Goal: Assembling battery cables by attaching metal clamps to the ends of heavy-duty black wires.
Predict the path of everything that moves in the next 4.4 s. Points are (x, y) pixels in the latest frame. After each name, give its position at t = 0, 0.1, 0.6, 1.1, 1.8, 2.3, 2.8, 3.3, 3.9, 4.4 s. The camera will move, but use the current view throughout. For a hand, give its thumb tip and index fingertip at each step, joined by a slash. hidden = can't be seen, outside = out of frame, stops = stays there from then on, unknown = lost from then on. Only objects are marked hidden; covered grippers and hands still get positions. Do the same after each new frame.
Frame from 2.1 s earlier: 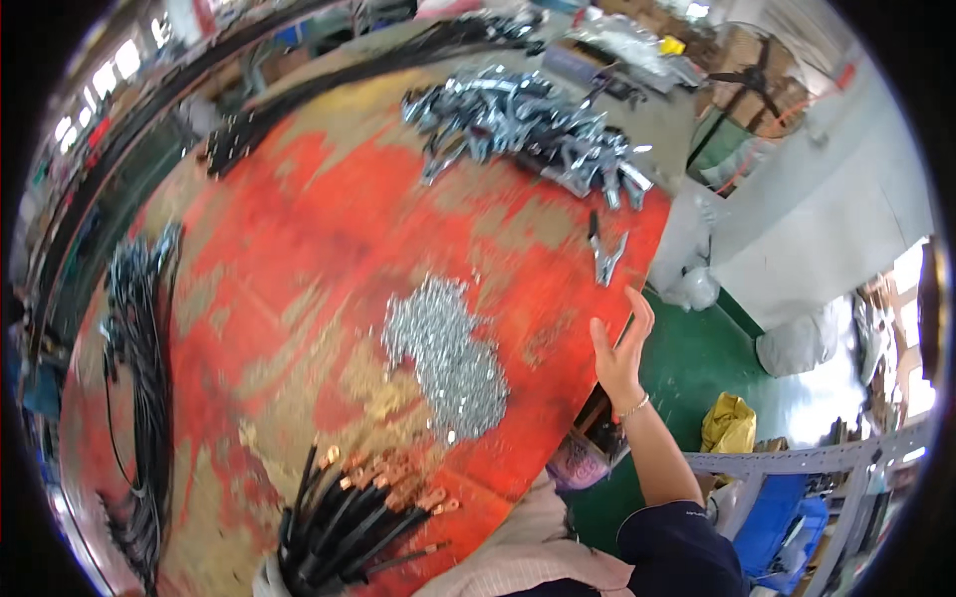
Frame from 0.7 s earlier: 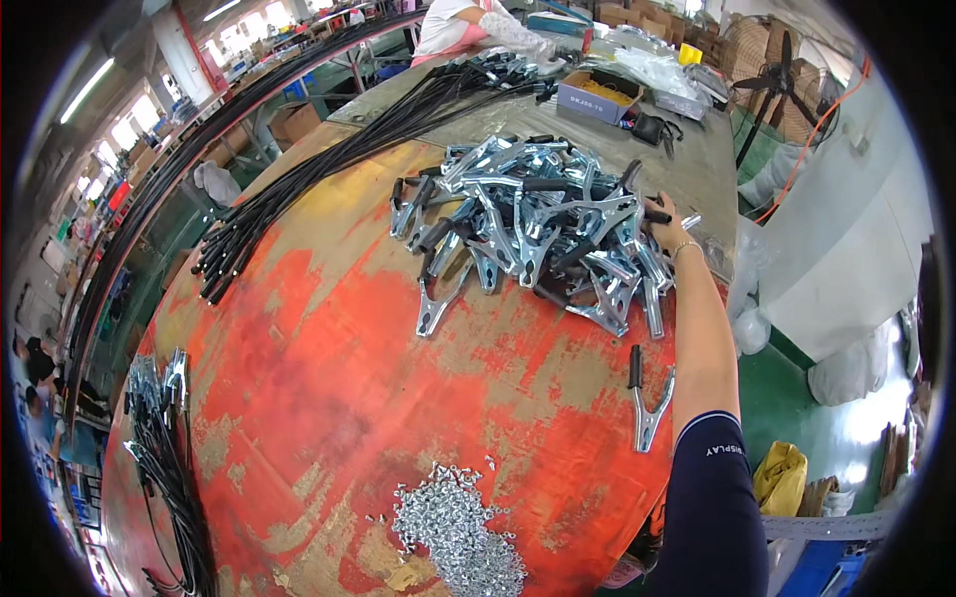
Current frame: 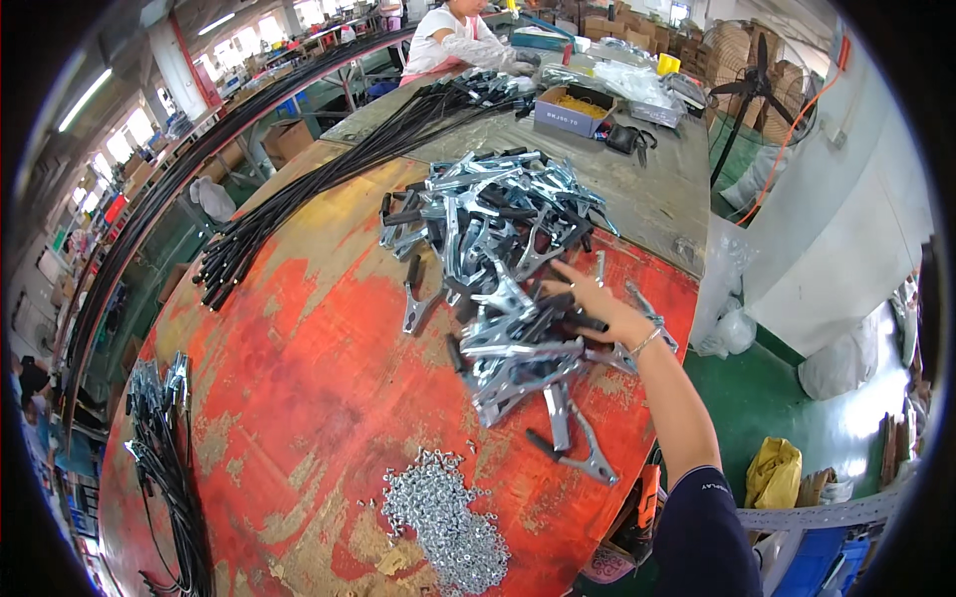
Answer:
metal clamp with black grip: (583, 452) (580, 474) (573, 502) (573, 502) (573, 502) (573, 502) (581, 477) (652, 433) (576, 499) (519, 537)
heap of metal clamps: (500, 276) (498, 283) (498, 291) (484, 293) (491, 309) (479, 327) stops
right hand: (572, 327)/(544, 286) (560, 343)/(522, 303) (516, 169)/(524, 130) (479, 203)/(497, 176) (504, 252)/(501, 235) (592, 495)/(591, 470) (600, 492)/(607, 470) (684, 451)/(678, 431) (608, 518)/(594, 508) (544, 557)/(535, 538)

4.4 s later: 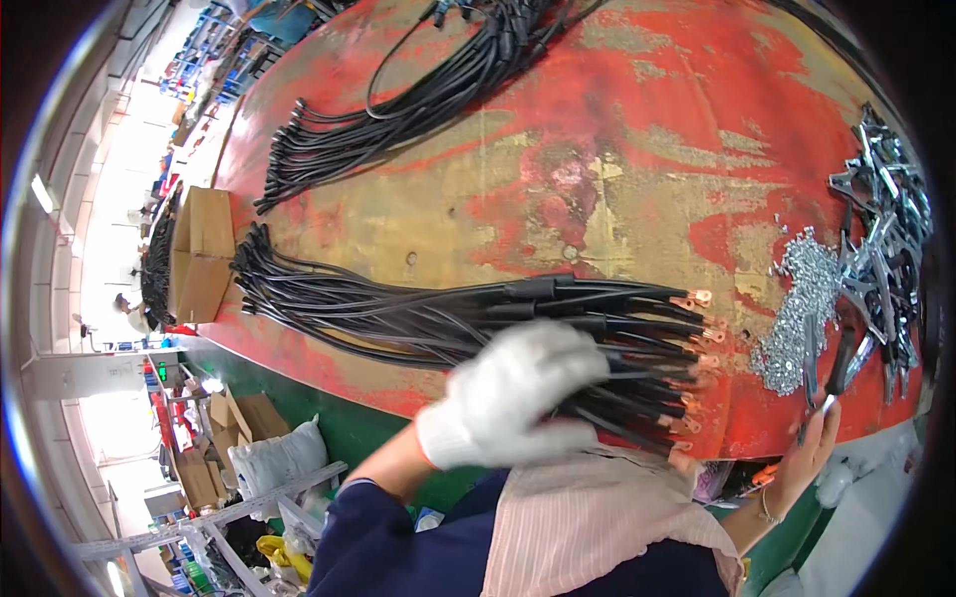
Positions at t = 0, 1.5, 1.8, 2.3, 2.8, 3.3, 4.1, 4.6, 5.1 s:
metal clamp with black grip: (825, 379) (799, 363) (800, 368) (797, 373) (832, 410) (789, 370) (771, 376) stops
black cable with copper lug: hidden (584, 298) (608, 299) (556, 305) (577, 284) (558, 290) (574, 296) stops
bundle of black cables with copper lugs: (471, 331) (450, 354) (524, 373) stops
left hand: (581, 432)/(605, 366) (580, 406)/(583, 370) (610, 354)/(612, 334) (647, 344)/(650, 326) (677, 295)/(668, 292) (696, 294)/(688, 292) (710, 339)/(681, 334) (702, 342)/(678, 334) (709, 337)/(704, 326)
right hand: (818, 412)/(820, 393) (800, 397)/(803, 372) (794, 406)/(800, 385) (788, 411)/(800, 388) (819, 444)/(833, 418) (812, 381)/(811, 354) (780, 397)/(783, 358) (784, 394)/(785, 354) (779, 384)/(785, 344)

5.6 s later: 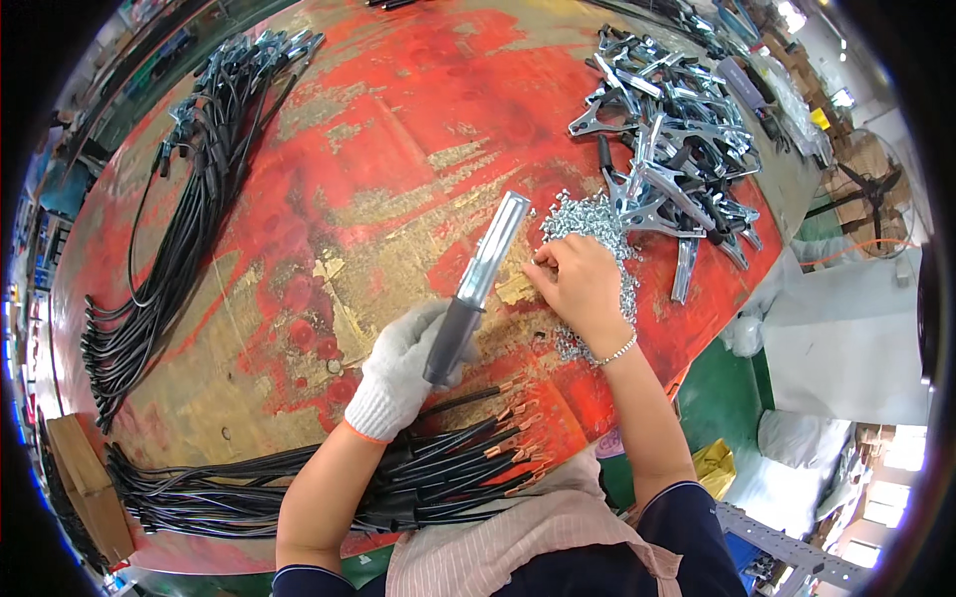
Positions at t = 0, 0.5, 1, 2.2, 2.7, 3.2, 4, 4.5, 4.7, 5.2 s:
metal clamp with black grip: (478, 281) (576, 348) (585, 363) (451, 273) (490, 296) (554, 316) (553, 312) (553, 315) (552, 313) (546, 312)
black cable with copper lug: (366, 425) (362, 434) (361, 434) (386, 435) (387, 439) (376, 435) (375, 433) (375, 431) (373, 433) (368, 438)
left hand: (455, 318)/(469, 319) (487, 372)/(492, 360) (497, 384)/(504, 371) (446, 314)/(462, 306) (453, 329)/(475, 313) (482, 368)/(494, 339) stops
right hand: (534, 267)/(546, 262) (536, 339)/(541, 325) (521, 344)/(521, 341) (574, 363)/(576, 350) (568, 374)/(572, 366) (540, 362)/(543, 347) (502, 349)/(508, 335) (502, 348)/(505, 336) (495, 357)/(505, 338) (505, 367)/(505, 343)

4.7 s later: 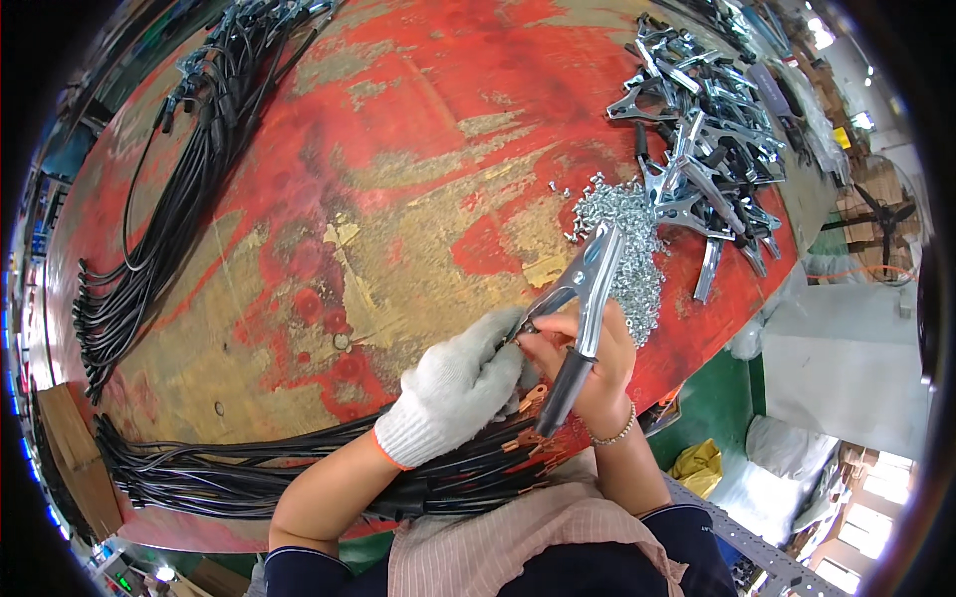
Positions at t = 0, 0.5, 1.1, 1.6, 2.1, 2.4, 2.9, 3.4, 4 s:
metal clamp with black grip: (587, 301) (580, 301) (541, 302) (468, 152) (481, 156) stops
metal clamp with black grip: hidden hidden hidden hidden (794, 210) (698, 315) (632, 347) (629, 361) (631, 361)
black cable with copper lug: (381, 416) (376, 421) (356, 447) (317, 291) (331, 301) stops
black cable with copper lug: hidden hidden hidden hidden hidden (361, 387) (387, 419) (380, 420) (380, 418)
left hand: (509, 355)/(518, 321) (507, 351)/(514, 321) (483, 339)/(492, 302) (418, 179)/(405, 161) (496, 378)/(487, 363) (484, 326)/(478, 307) (520, 356)/(503, 357) (534, 365)/(512, 362) (528, 364)/(511, 355)
right hand: (523, 343)/(537, 324) (534, 355)/(540, 330) (554, 344)/(567, 337) (688, 181)/(697, 156) (828, 199)/(813, 185) (743, 295)/(724, 272) (667, 339)/(649, 297) (654, 364)/(642, 317) (662, 366)/(643, 317)

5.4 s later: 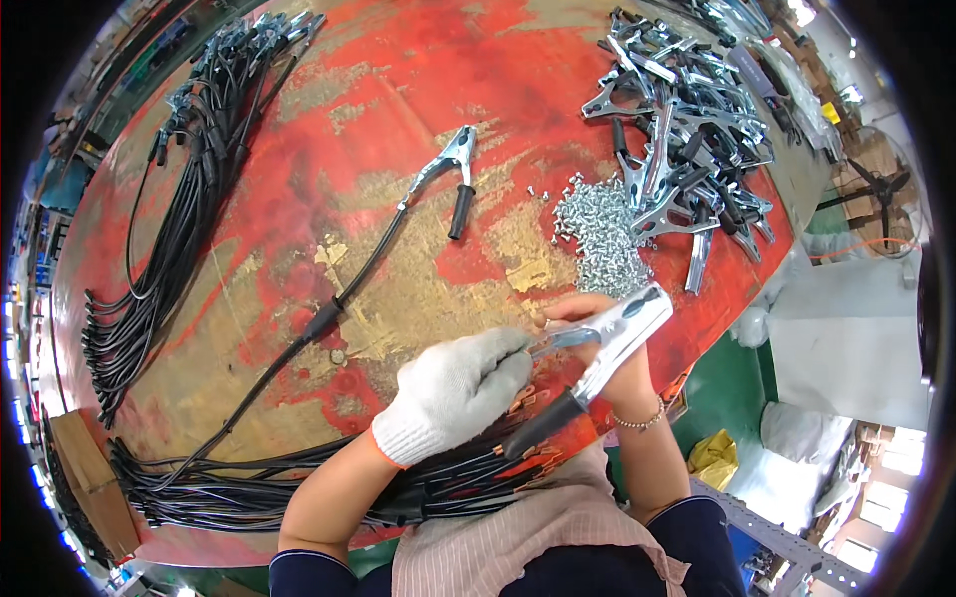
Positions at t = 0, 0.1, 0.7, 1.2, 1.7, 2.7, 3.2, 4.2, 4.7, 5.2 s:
metal clamp with black grip: (603, 349) (610, 362) (608, 369) (500, 275) (549, 308) (586, 318) (584, 317) (532, 266) (422, 163) (422, 163)
metal clamp with black grip: (665, 218) (665, 218) (665, 218) (665, 218) (665, 218) (665, 218) (665, 218) (665, 218) (666, 223) (697, 308)
black cable with copper lug: (373, 434) (373, 436) (373, 436) (381, 443) (375, 446) (382, 437) (380, 436) (367, 416) (354, 319) (354, 319)
left hand: (513, 363)/(515, 346) (523, 374)/(528, 359) (521, 376)/(525, 354) (479, 327)/(498, 309) (506, 338)/(518, 326) (513, 361)/(515, 327) (513, 359)/(514, 323) (471, 305)/(476, 269) (414, 249)/(409, 217) (492, 425)/(486, 401)
right hand: (554, 327)/(549, 307) (547, 338)/(545, 325) (556, 359)/(546, 352) (582, 348)/(585, 338) (571, 348)/(579, 343) (536, 346)/(547, 333) (531, 360)/(542, 341) (633, 276)/(630, 249) (673, 228)/(658, 207) (751, 247)/(725, 249)

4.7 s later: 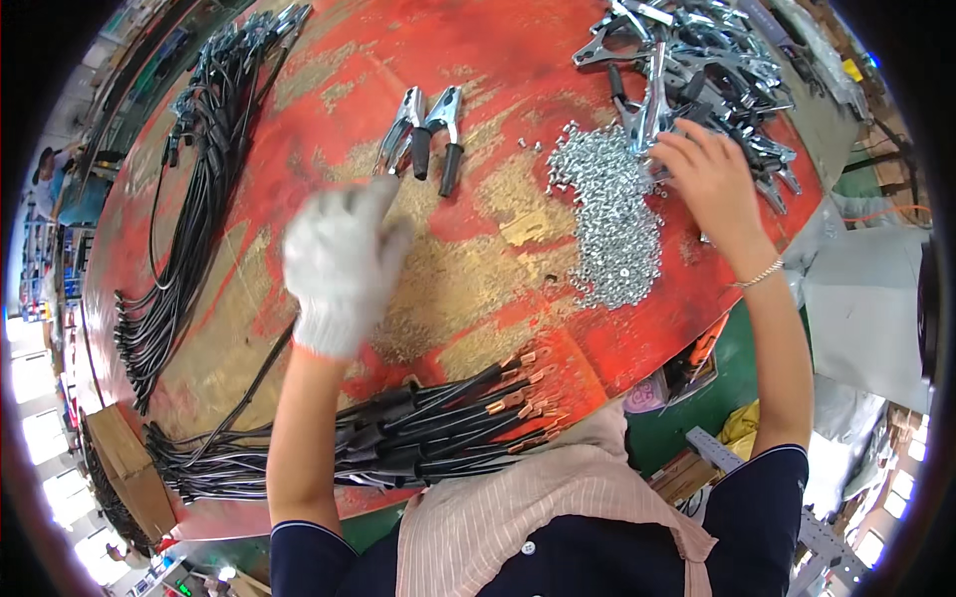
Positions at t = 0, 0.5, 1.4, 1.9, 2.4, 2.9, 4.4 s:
metal clamp with black grip: (672, 167) (708, 258) (649, 289) (635, 297) (605, 302) hidden (559, 280)
black cable with copper lug: hidden hidden (388, 394) (358, 392) (376, 396) stops
left hand: (399, 212)/(391, 182) (494, 387)/(489, 362) (461, 352)/(471, 360) (446, 325)/(440, 319) (505, 333)/(481, 322) (514, 328)/(484, 320) (495, 298)/(502, 288)
right hand: (680, 172)/(662, 150) (764, 187)/(734, 189) (705, 264)/(671, 229) (691, 269)/(658, 238) (646, 297)/(629, 240) unknown

